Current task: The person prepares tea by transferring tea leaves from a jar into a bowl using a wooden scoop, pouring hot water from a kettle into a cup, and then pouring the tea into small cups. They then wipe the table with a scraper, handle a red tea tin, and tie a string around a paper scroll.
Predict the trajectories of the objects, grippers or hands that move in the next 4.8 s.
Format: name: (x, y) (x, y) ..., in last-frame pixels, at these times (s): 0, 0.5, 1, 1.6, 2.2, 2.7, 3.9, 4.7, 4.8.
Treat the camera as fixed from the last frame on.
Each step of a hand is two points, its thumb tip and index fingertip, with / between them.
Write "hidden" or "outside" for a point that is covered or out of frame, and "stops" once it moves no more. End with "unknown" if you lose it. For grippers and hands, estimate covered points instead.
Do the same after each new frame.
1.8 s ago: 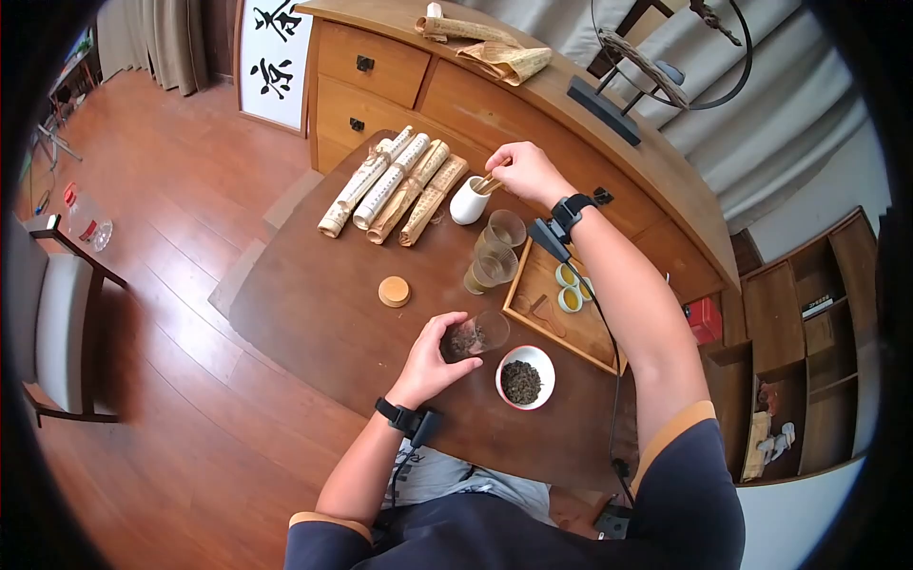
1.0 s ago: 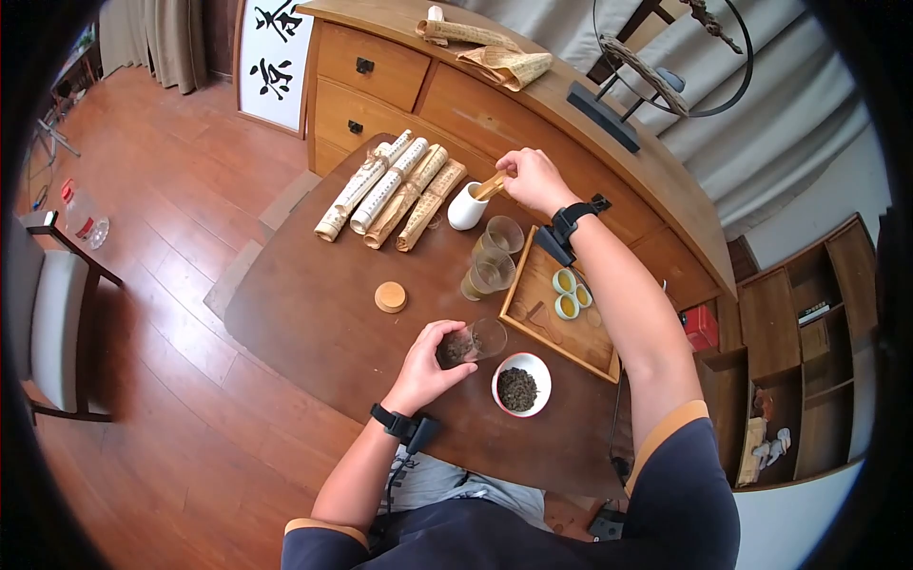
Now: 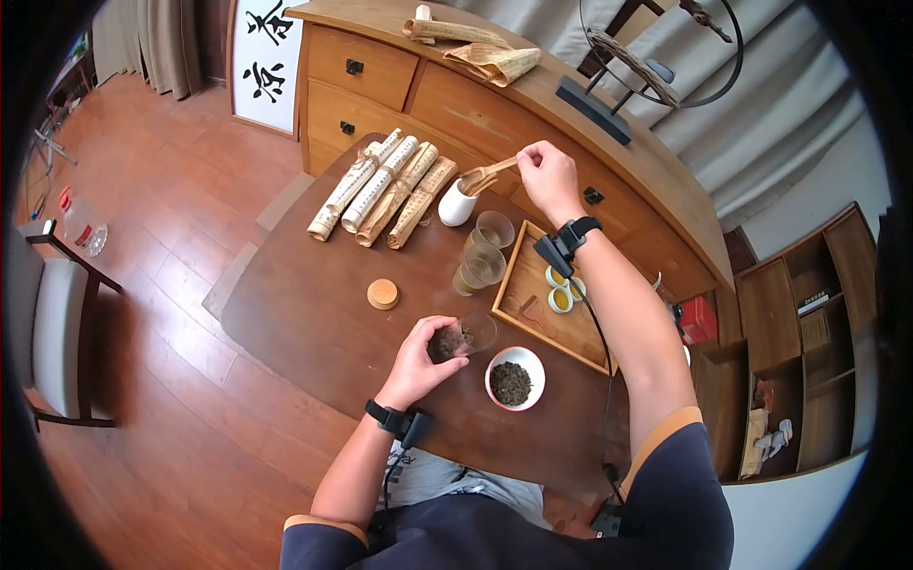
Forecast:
wooden tea scoop: (494, 168) (565, 324) (582, 395) (572, 395) (554, 403) (564, 397) (566, 415) (573, 402) (568, 401)
left hand: (464, 361)/(453, 323) (464, 360)/(452, 318) (467, 356)/(454, 319) (481, 380)/(479, 372) (500, 378)/(500, 353) (501, 377)/(501, 354) (493, 382)/(503, 354) stops
right hand: (521, 154)/(525, 158) (604, 329)/(599, 329) (610, 397)/(607, 391) (588, 401)/(593, 396) (570, 406)/(572, 400) (576, 405)/(581, 400) (572, 427)/(577, 420) (582, 413)/(585, 406) (579, 412)/(580, 405)

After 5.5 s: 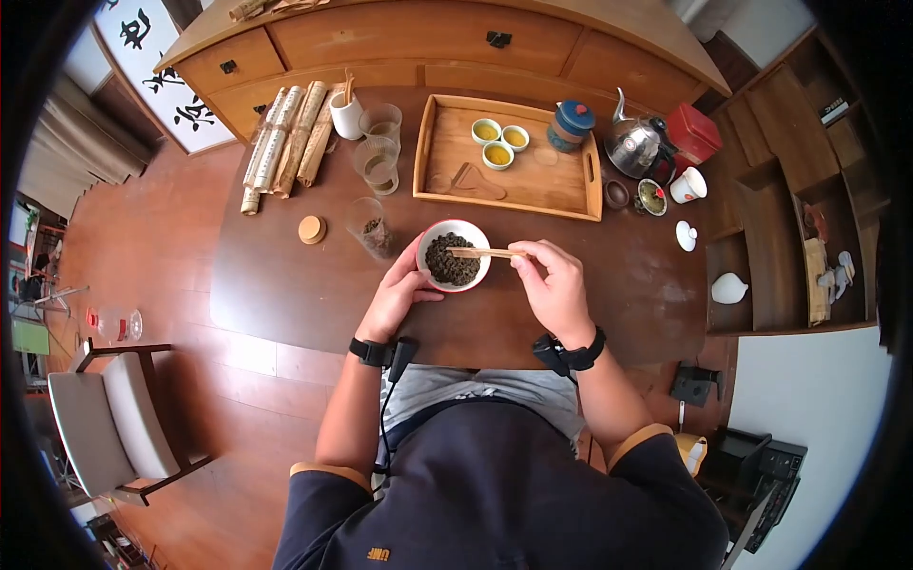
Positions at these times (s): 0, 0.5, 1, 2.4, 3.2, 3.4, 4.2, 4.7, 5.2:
wooden tea scoop: (486, 252) (487, 270) (489, 235) (498, 246) (527, 254) (535, 258) (519, 268) (523, 266) (544, 255)
white bowl with red rim: (454, 255) (454, 255) (453, 255) (453, 256) (476, 272) (480, 273) (492, 279) (490, 278) (511, 264)
left hand: (426, 272)/(429, 234) (427, 272)/(429, 233) (427, 272)/(432, 234) (429, 271)/(436, 243) (449, 288)/(454, 243) (455, 287)/(460, 246) (465, 288)/(470, 254) (464, 288)/(470, 257) (381, 266)/(365, 256)
right hand: (517, 258)/(515, 249) (520, 267)/(517, 260) (515, 248)/(511, 236) (531, 253)/(529, 242) (563, 265)/(563, 253) (560, 274)/(562, 265) (546, 260)/(541, 250) (523, 264)/(498, 266) (547, 251)/(524, 251)

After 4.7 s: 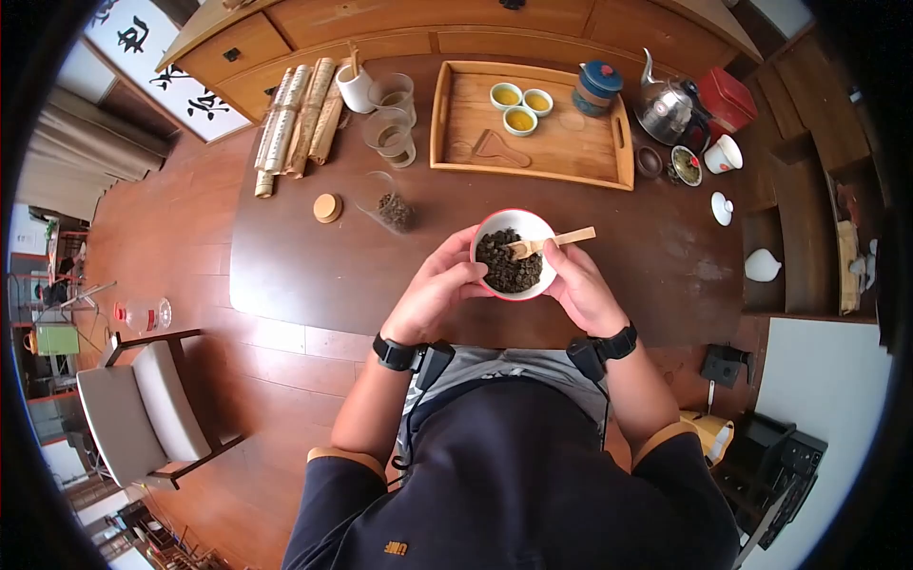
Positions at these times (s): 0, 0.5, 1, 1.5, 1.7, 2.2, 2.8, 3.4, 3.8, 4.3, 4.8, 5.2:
wooden tea scoop: (549, 241) (572, 228) (610, 230) (617, 329) (630, 374) (662, 358) (660, 367) (601, 275) (583, 263) (578, 263) (571, 267) (569, 262)
white bowl with red rim: (514, 254) (537, 237) (571, 240) (542, 365) (535, 401) (557, 372) (547, 394) (548, 297) (537, 282) (532, 275) (528, 266) (528, 269)
clear glass tea jar: (388, 204) (388, 204) (405, 199) (462, 199) (468, 195) stops
left hand: (484, 265)/(491, 231) (397, 243)/(381, 233) (432, 218)/(405, 189) (481, 220)/(458, 187) (487, 218)/(463, 184) (444, 234)/(425, 223) (467, 277)/(458, 283) (456, 282)/(473, 282) (494, 296)/(502, 247) (499, 289)/(497, 245) stops
right hand: (548, 239)/(522, 240) (575, 224)/(551, 224) (616, 226)/(583, 221) (687, 386)/(538, 278) (696, 454)/(545, 314) (671, 371)/(554, 329) (702, 447)/(580, 299) (595, 284)/(570, 257) (576, 262)/(551, 255) (602, 273)/(600, 260) (608, 242)/(590, 255) (617, 233)/(596, 245)

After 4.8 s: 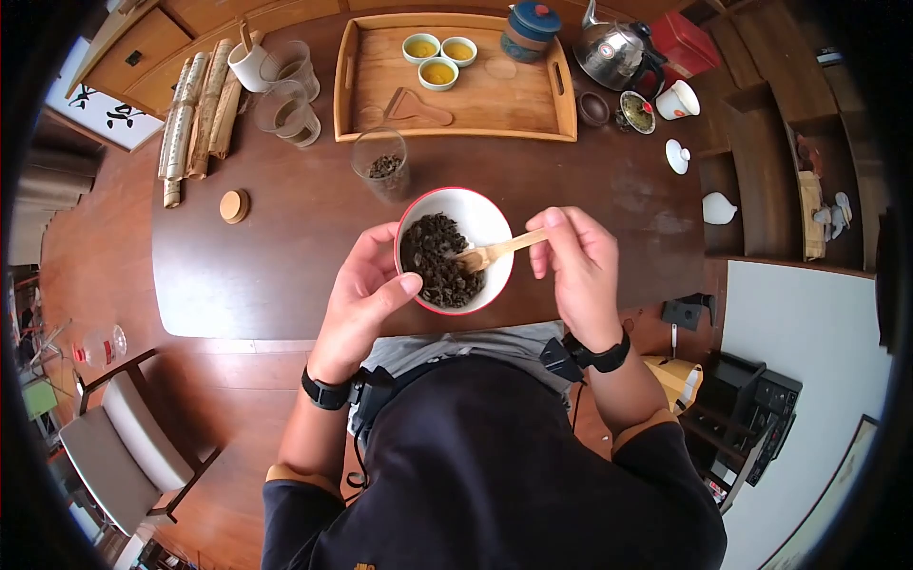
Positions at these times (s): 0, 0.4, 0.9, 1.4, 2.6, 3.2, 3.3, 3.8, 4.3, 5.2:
wooden tea scoop: (508, 245) (505, 239) (599, 391) (618, 372) (433, 123) (400, 136) (439, 132) (462, 221) (465, 219) (463, 211)
white bowl with red rim: (454, 251) (454, 254) (486, 337) (485, 389) (401, 244) (396, 248) (398, 248) (423, 239) (433, 238) (419, 234)
left hand: (418, 274)/(410, 225) (415, 280)/(407, 226) (418, 376)/(436, 276) (367, 475)/(428, 309) (362, 271)/(370, 213) (361, 267)/(368, 225) (360, 267)/(370, 227) (385, 257)/(392, 220) (400, 255)/(402, 220) (383, 252)/(389, 217)
right hand: (552, 211)/(531, 228) (564, 200)/(538, 215) (716, 256)/(662, 295) (736, 233)/(677, 269) (490, 78)/(469, 93) (424, 144)/(428, 125) (509, 111)/(491, 110) (480, 240)/(489, 227) (501, 191)/(488, 201) (511, 175)/(496, 191)

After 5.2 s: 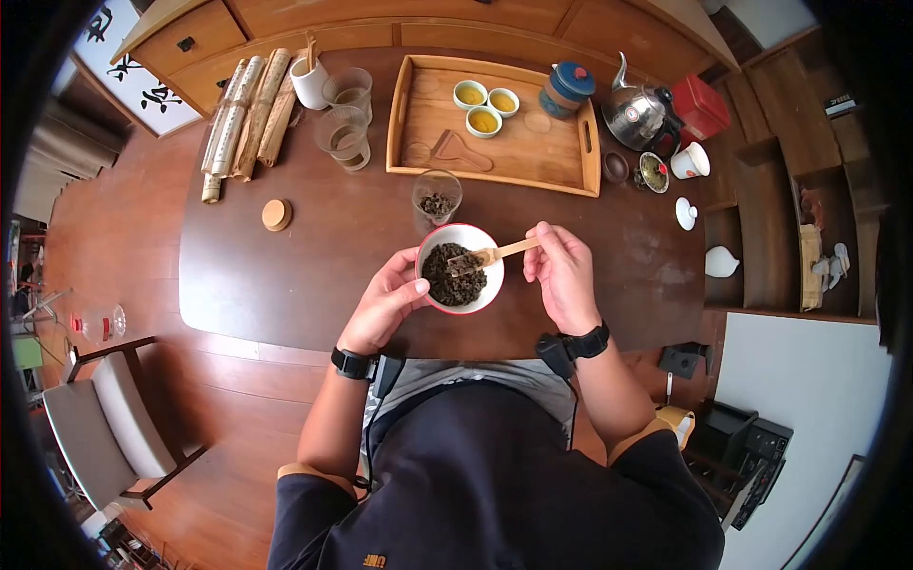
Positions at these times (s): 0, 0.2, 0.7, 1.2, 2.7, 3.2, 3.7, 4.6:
wooden tea scoop: (499, 252) (506, 243) (495, 173) (466, 187) (492, 266) (496, 260) (497, 255) (499, 175)
right hand: (545, 225)/(529, 237) (555, 210)/(538, 222) (547, 141)/(532, 152) (489, 187)/(493, 178) (523, 238)/(510, 250) (542, 231)/(527, 241) (544, 226)/(527, 238) (554, 146)/(537, 156)

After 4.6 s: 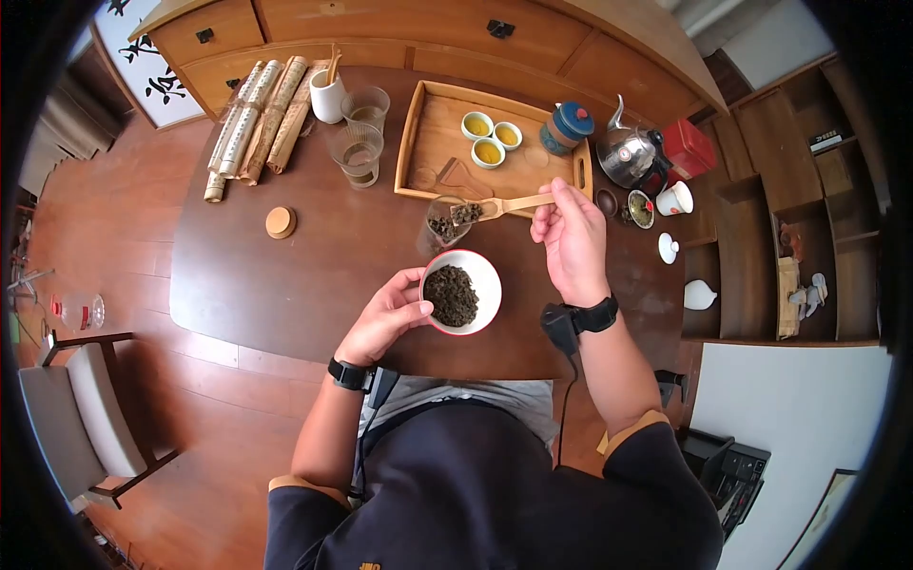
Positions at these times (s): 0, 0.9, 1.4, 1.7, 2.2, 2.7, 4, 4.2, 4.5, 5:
wooden tea scoop: (508, 205) (514, 215) (502, 274) (496, 275) (485, 284) (488, 281) (491, 217) (536, 237) (509, 272) (487, 274)
right hand: (560, 183)/(544, 191) (572, 216)/(558, 214) (518, 289)/(525, 281) (530, 260)/(521, 263) (518, 258)/(504, 269) (531, 252)/(518, 264) (517, 229)/(520, 221) (603, 232)/(584, 232) (523, 285)/(533, 277) (523, 254)/(511, 261)

